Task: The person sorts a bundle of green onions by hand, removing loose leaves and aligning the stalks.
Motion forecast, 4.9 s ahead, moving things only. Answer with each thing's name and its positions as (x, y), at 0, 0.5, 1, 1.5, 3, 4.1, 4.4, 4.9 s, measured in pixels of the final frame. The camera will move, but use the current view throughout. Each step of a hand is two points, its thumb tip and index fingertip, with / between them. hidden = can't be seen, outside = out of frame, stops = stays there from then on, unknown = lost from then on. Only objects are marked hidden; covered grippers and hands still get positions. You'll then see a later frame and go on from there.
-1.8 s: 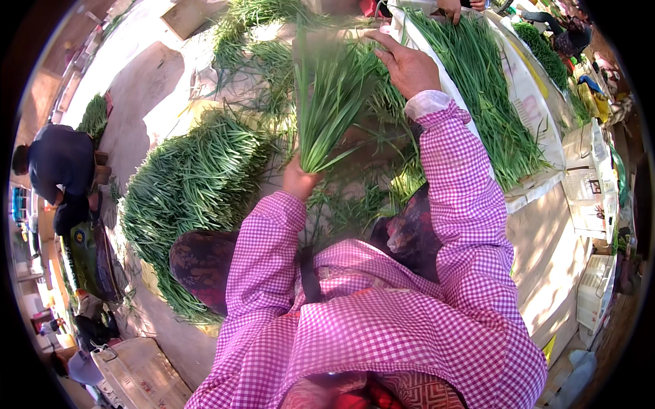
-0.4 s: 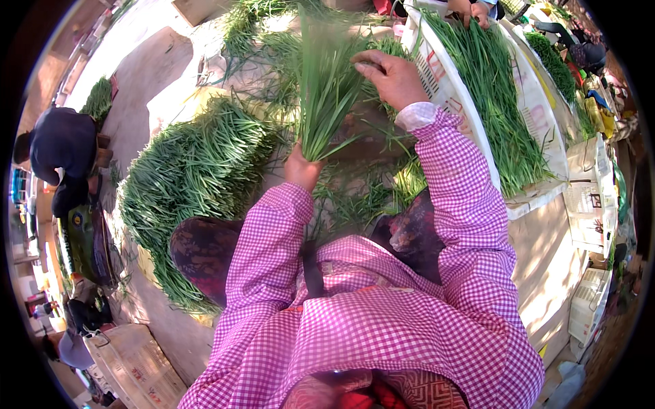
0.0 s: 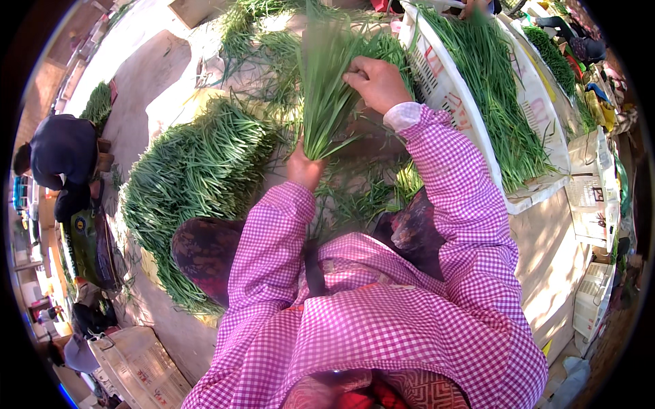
bundle of green onions: (320, 110) (286, 116) (301, 116) (282, 118) (285, 133) (304, 131) (306, 134) (310, 136)
left hand: (326, 155)/(312, 142) (313, 144)/(310, 153) (325, 151)/(316, 165) (309, 142)/(305, 157) (294, 149)/(311, 114) (328, 149)/(323, 147) (329, 154)/(325, 152) (331, 156)/(329, 156)
right hand: (346, 74)/(351, 70) (353, 112)/(356, 113) (374, 66)/(371, 63) (389, 51)/(385, 47) (319, 183)/(311, 171) (349, 77)/(350, 81) (365, 62)/(360, 60) (370, 58)/(369, 68)

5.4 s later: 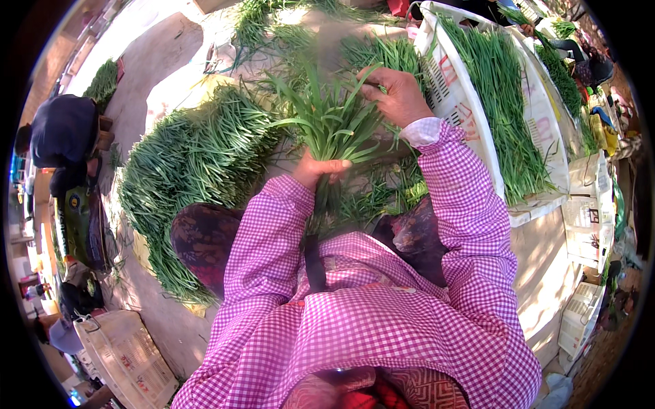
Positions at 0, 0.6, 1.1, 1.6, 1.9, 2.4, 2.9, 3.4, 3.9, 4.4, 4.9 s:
left hand: (348, 161)/(346, 155) (350, 162)/(348, 151) (350, 158)/(350, 141) (341, 149)/(335, 144) (343, 144)/(338, 141) (343, 144)/(336, 142) (346, 139)/(339, 138) (346, 146)/(338, 141) (346, 147)/(337, 140) (345, 146)/(337, 142) (339, 142)/(330, 141)
right hand: (358, 90)/(357, 78) (382, 62)/(376, 58) (382, 63)/(378, 63) (340, 101)/(344, 99) (342, 99)/(348, 109) (337, 98)/(338, 84) (350, 88)/(351, 91) (333, 99)/(341, 89) (347, 94)/(355, 86) (388, 53)/(384, 65) (391, 58)/(387, 62)

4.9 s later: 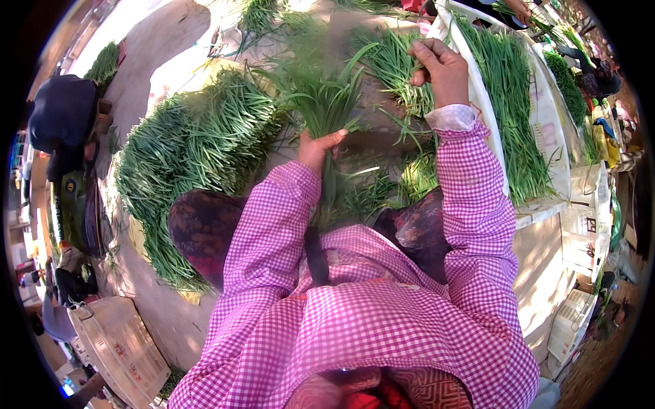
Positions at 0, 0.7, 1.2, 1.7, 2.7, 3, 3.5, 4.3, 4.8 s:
bundle of green onions: (323, 112) (298, 132) (302, 115) (340, 125) (339, 127) (335, 126) (331, 124) (349, 117) (323, 113)
left hand: (345, 132)/(336, 131) (290, 110)/(293, 112) (323, 123)/(321, 125) (358, 151)/(354, 139) (358, 153)/(352, 145) (357, 150)/(352, 140) (355, 148)/(351, 135) (350, 137)/(345, 125) (310, 128)/(313, 108)
right hand: (405, 50)/(400, 55) (369, 174)/(368, 167) (368, 100)/(373, 94) (374, 84)/(377, 71) (380, 90)/(383, 80) (370, 105)/(365, 83) (371, 93)/(368, 88) (380, 78)/(384, 74) (398, 102)/(397, 112)

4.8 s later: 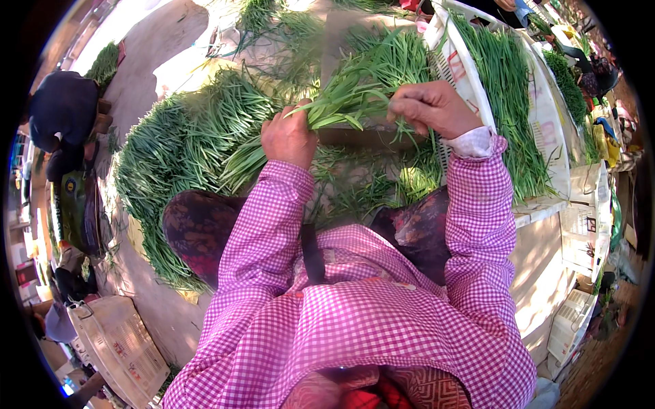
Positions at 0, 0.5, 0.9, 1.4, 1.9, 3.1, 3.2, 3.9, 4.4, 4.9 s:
bundle of green onions: (319, 111) (322, 112) (326, 116) (326, 113) (317, 112) (297, 125) (296, 119) (311, 117) (305, 114) (317, 113)
left hand: (307, 126)/(309, 106) (302, 123)/(309, 105) (315, 115)/(313, 101) (314, 118)/(311, 105) (312, 121)/(302, 107) (304, 121)/(315, 97) (306, 117)/(314, 104) (326, 123)/(330, 130) (327, 119)/(326, 123) (341, 125)/(334, 126)
right hand: (393, 100)/(393, 110) (413, 68)/(403, 70) (393, 99)/(392, 91) (419, 66)/(414, 69) (443, 47)/(429, 57) (329, 179)/(318, 161) (329, 175)/(326, 153) (352, 105)/(354, 95) (388, 66)/(382, 69) (345, 105)/(343, 87)

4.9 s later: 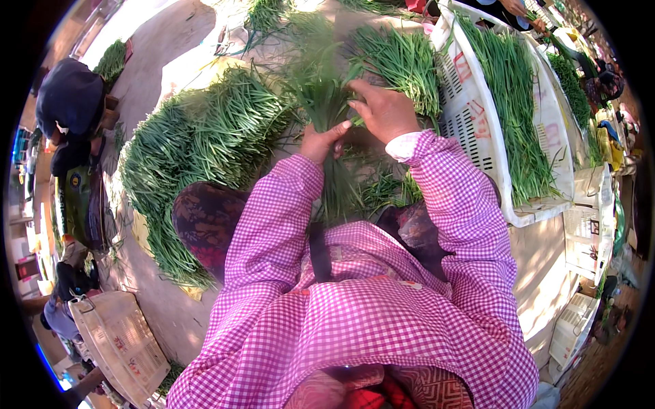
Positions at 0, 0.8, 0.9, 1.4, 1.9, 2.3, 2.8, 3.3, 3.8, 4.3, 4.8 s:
left hand: (349, 123)/(342, 124) (353, 127)/(345, 127) (354, 129)/(346, 127) (356, 127)/(347, 127) (357, 129)/(347, 132) (352, 126)/(344, 129) (353, 125)/(344, 127) (333, 109)/(342, 125) (343, 115)/(342, 125) (347, 126)/(341, 129) (353, 131)/(347, 139)
right hand: (353, 103)/(352, 85) (355, 99)/(359, 89) (353, 101)/(359, 89) (354, 99)/(357, 93) (352, 92)/(359, 81) (366, 81)/(367, 84) (348, 105)/(353, 82) (347, 103)/(351, 90) (350, 101)/(354, 92) (396, 60)/(392, 58) (408, 55)/(407, 66)

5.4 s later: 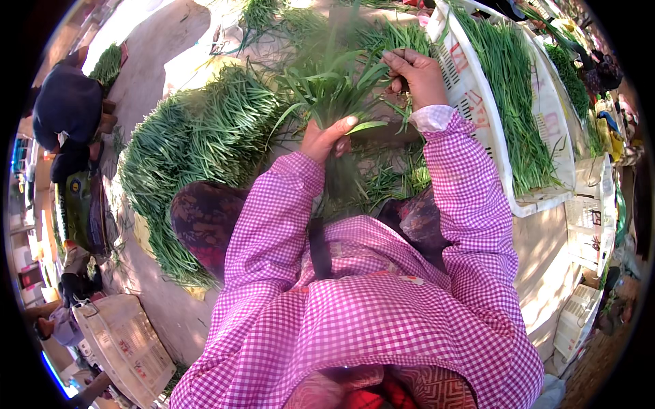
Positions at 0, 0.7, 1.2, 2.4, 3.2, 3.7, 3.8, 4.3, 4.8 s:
bundle of green onions: (333, 104) (328, 104) (323, 101) (312, 12) (298, 48) (288, 50) (269, 51) (261, 58) (255, 58)
left hand: (353, 118)/(348, 121) (352, 116)/(344, 119) (346, 113)/(340, 120) (309, 27)/(304, 4) (285, 50)/(293, 37) (279, 39)/(287, 23) (254, 39)/(266, 22) (239, 51)/(258, 29) (228, 57)/(240, 35)
right hand: (387, 55)/(382, 60) (348, 87)/(359, 88) (355, 87)/(352, 76) (386, 70)/(379, 68) (332, 62)/(343, 57) (426, 48)/(419, 49) (479, 50)/(459, 51) (329, 74)/(339, 73) (386, 50)/(374, 63)

